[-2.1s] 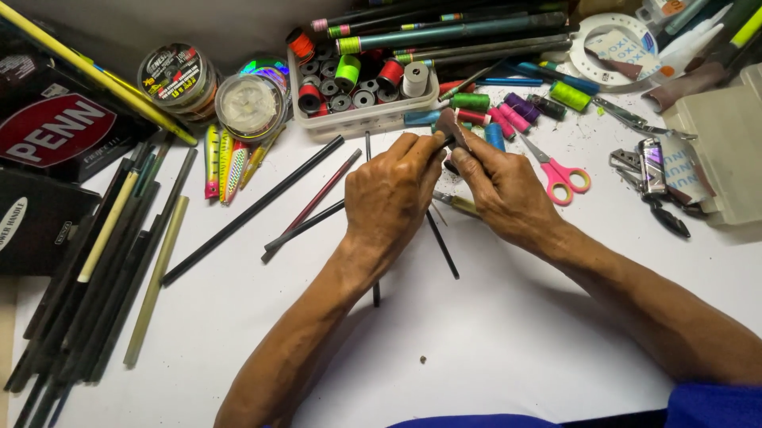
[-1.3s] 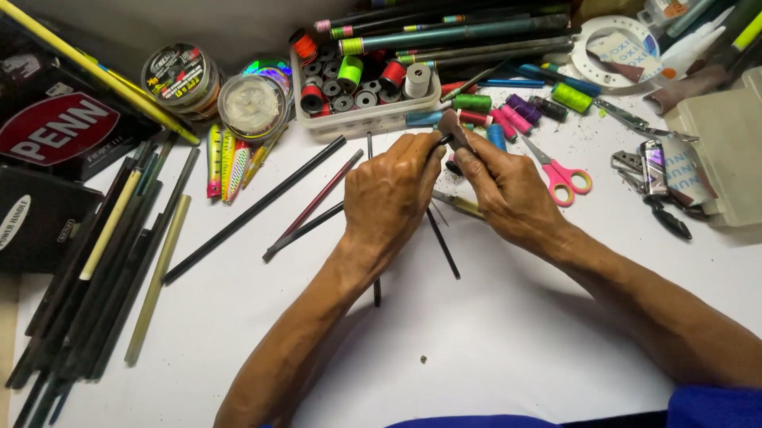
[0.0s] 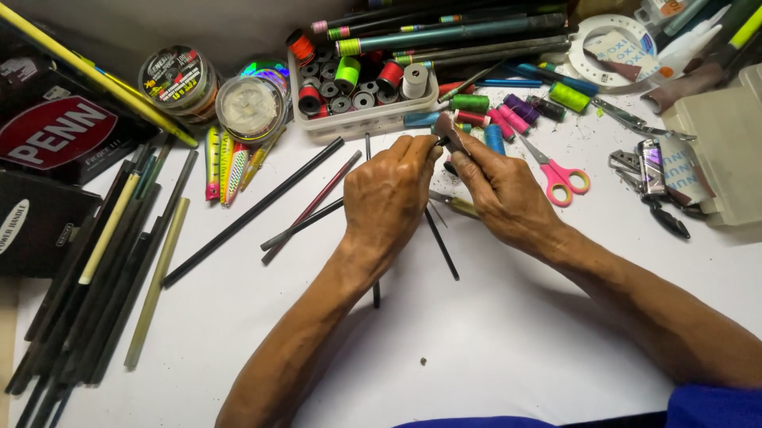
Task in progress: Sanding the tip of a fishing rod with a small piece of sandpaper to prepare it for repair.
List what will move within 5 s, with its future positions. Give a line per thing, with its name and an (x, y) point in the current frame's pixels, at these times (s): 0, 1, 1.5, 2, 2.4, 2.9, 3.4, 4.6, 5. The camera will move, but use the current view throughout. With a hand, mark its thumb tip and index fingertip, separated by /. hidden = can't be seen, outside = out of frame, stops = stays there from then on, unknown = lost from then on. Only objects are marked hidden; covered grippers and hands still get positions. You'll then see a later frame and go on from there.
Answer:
small folded brown sandpaper: (446, 130) (448, 130) (475, 112) (452, 126) (451, 124) (450, 129) (452, 133) (453, 126) (450, 132)
right hand: (459, 156)/(438, 129) (461, 156)/(439, 129) (489, 133)/(467, 108) (465, 157)/(447, 124) (463, 158)/(447, 125) (465, 160)/(449, 125) (462, 159)/(446, 126) (467, 151)/(447, 119) (461, 155)/(442, 124)

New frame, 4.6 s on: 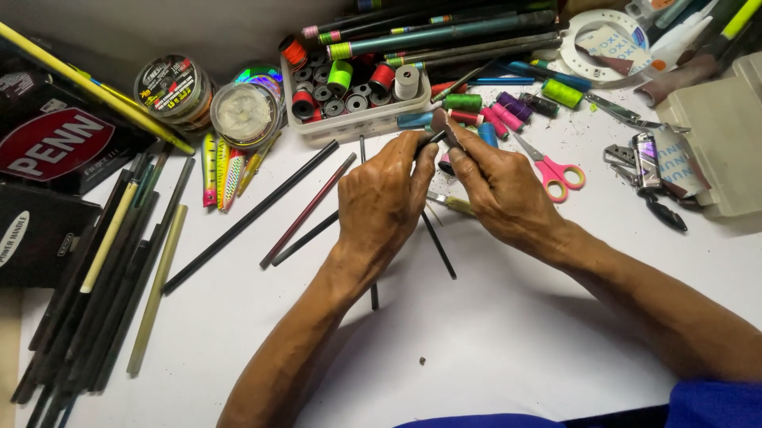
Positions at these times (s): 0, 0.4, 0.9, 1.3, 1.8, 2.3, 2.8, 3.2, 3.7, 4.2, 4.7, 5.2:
left hand: (433, 147)/(427, 144) (429, 147)/(423, 146) (432, 151)/(429, 150) (429, 152)/(424, 150) (430, 153)/(425, 152) (412, 142)/(407, 143) (435, 153)/(429, 150) (432, 155)/(429, 153) (436, 157)/(432, 153) (431, 151)/(426, 149) stops

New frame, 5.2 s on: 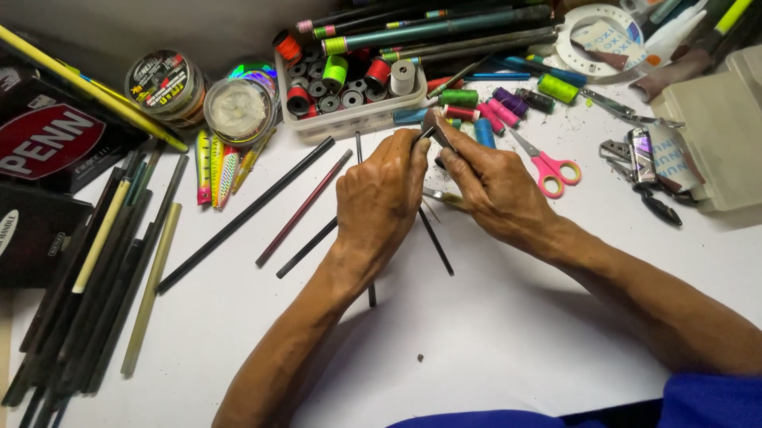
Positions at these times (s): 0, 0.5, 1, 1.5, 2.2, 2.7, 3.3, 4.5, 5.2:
small folded brown sandpaper: (433, 126) (437, 126) (432, 126) (434, 122) (432, 126) (450, 113) (439, 129) (435, 136) (432, 123)
right hand: (446, 149)/(427, 117) (450, 152)/(428, 119) (451, 153)/(431, 121) (447, 157)/(429, 122) (447, 162)/(430, 126) (466, 142)/(448, 108) (446, 151)/(425, 120) (454, 157)/(433, 128) (449, 154)/(430, 121)

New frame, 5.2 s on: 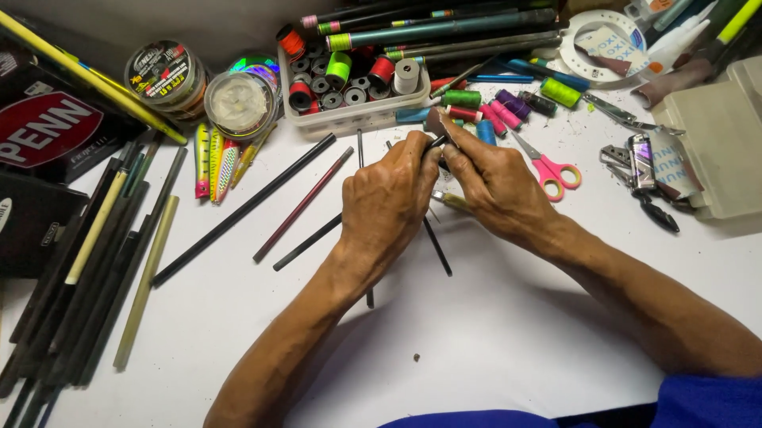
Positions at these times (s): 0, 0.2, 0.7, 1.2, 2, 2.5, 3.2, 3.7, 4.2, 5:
small folded brown sandpaper: (436, 124) (436, 129) (451, 119) (434, 125) (433, 126) (438, 134) (437, 134) (462, 117) (437, 134) (442, 127)
right hand: (451, 155)/(434, 122) (451, 156)/(431, 123) (466, 148)/(449, 114) (452, 157)/(430, 126) (448, 151)/(425, 116) (445, 156)/(425, 120) (446, 156)/(427, 121) (473, 141)/(463, 98) (454, 161)/(436, 118) (459, 149)/(434, 111)

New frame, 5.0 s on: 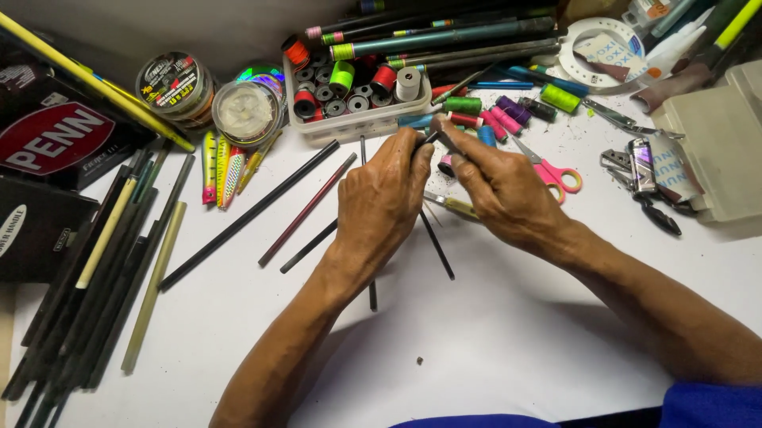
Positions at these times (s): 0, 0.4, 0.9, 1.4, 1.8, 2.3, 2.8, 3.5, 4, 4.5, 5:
right hand: (457, 153)/(432, 115) (454, 164)/(431, 126) (455, 165)/(432, 129) (450, 155)/(424, 119) (453, 166)/(429, 128) (467, 156)/(439, 123) (453, 167)/(431, 129) stops

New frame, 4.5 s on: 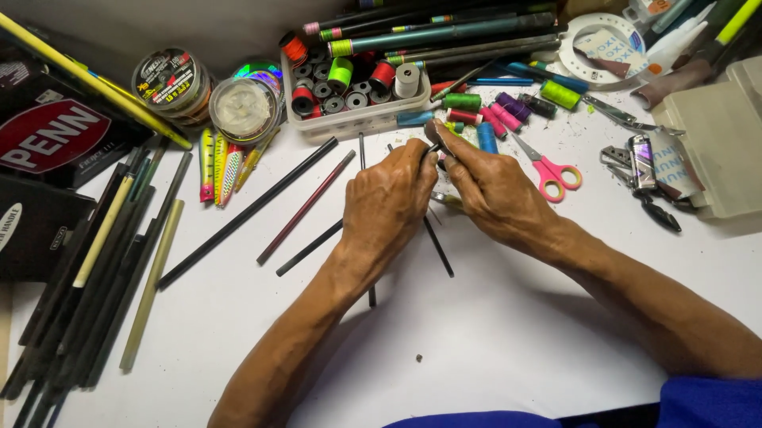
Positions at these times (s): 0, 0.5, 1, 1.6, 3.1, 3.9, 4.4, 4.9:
small folded brown sandpaper: (433, 133) (433, 138) (433, 133) (432, 134) (433, 135) (454, 120) (431, 134) (432, 138)
left hand: (433, 154)/(427, 166) (433, 154)/(424, 162) (432, 155)/(422, 161) (440, 165)/(429, 167) (432, 153)/(426, 158) (420, 147)/(416, 153) (428, 154)/(424, 159) (429, 154)/(423, 159)
right hand: (453, 162)/(431, 126) (453, 163)/(432, 129) (454, 165)/(431, 129) (453, 161)/(429, 126) (454, 160)/(429, 122) (471, 150)/(447, 110) (450, 166)/(427, 128) (453, 167)/(430, 132)

